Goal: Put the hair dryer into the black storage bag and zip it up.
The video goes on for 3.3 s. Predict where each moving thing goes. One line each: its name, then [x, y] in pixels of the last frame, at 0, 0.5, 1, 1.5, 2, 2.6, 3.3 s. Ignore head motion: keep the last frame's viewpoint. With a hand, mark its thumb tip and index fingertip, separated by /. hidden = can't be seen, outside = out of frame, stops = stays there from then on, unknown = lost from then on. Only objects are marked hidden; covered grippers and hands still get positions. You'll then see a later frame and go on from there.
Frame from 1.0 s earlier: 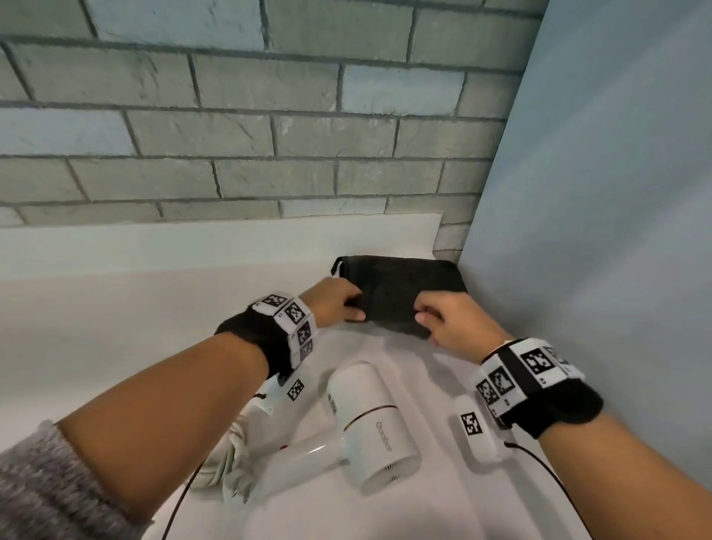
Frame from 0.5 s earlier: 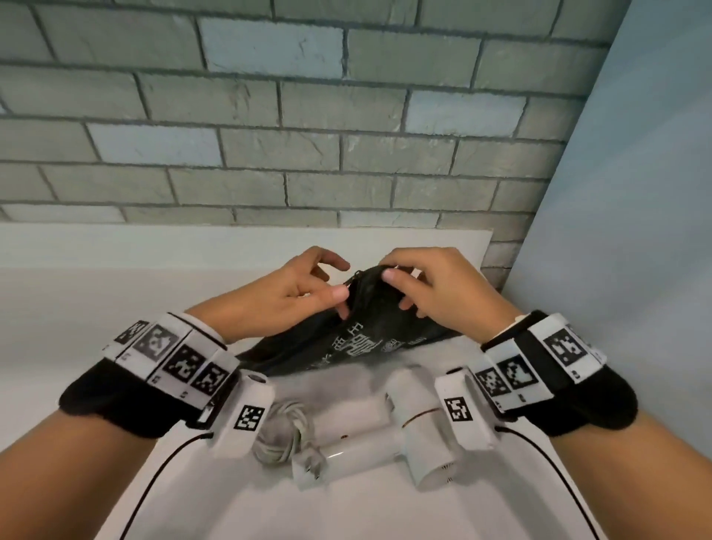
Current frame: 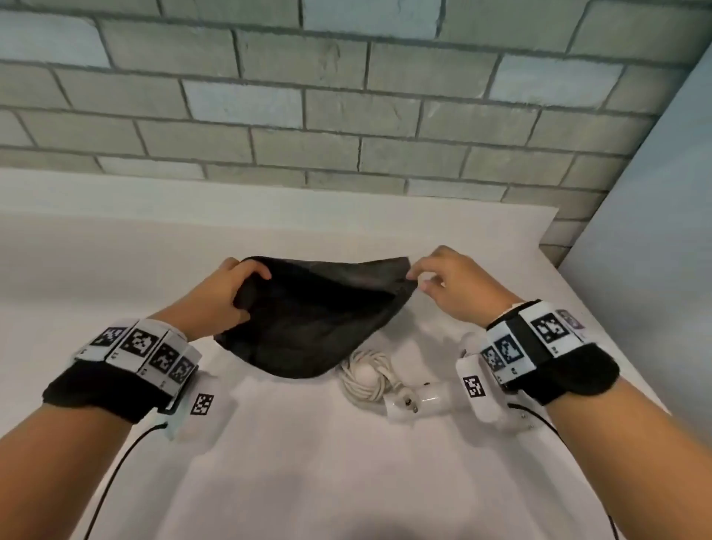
black zippered storage bag: [314, 313] [292, 304] [308, 295] [318, 304] [330, 306] [335, 321] [345, 311]
white hair dryer with coiled cord: [436, 397] [469, 377] [366, 377] [302, 347] [295, 331] [381, 354] hidden
left hand: [247, 315]/[271, 278] [228, 346]/[244, 317] [240, 331]/[269, 286] [225, 349]/[249, 297] [245, 359]/[266, 289] [274, 355]/[272, 358] [441, 374]/[405, 376]
right hand: [419, 279]/[406, 275] [404, 409]/[371, 368] [349, 431]/[303, 375] [305, 373]/[262, 334] [295, 324]/[289, 312] [423, 334]/[435, 352] [430, 357]/[421, 352]

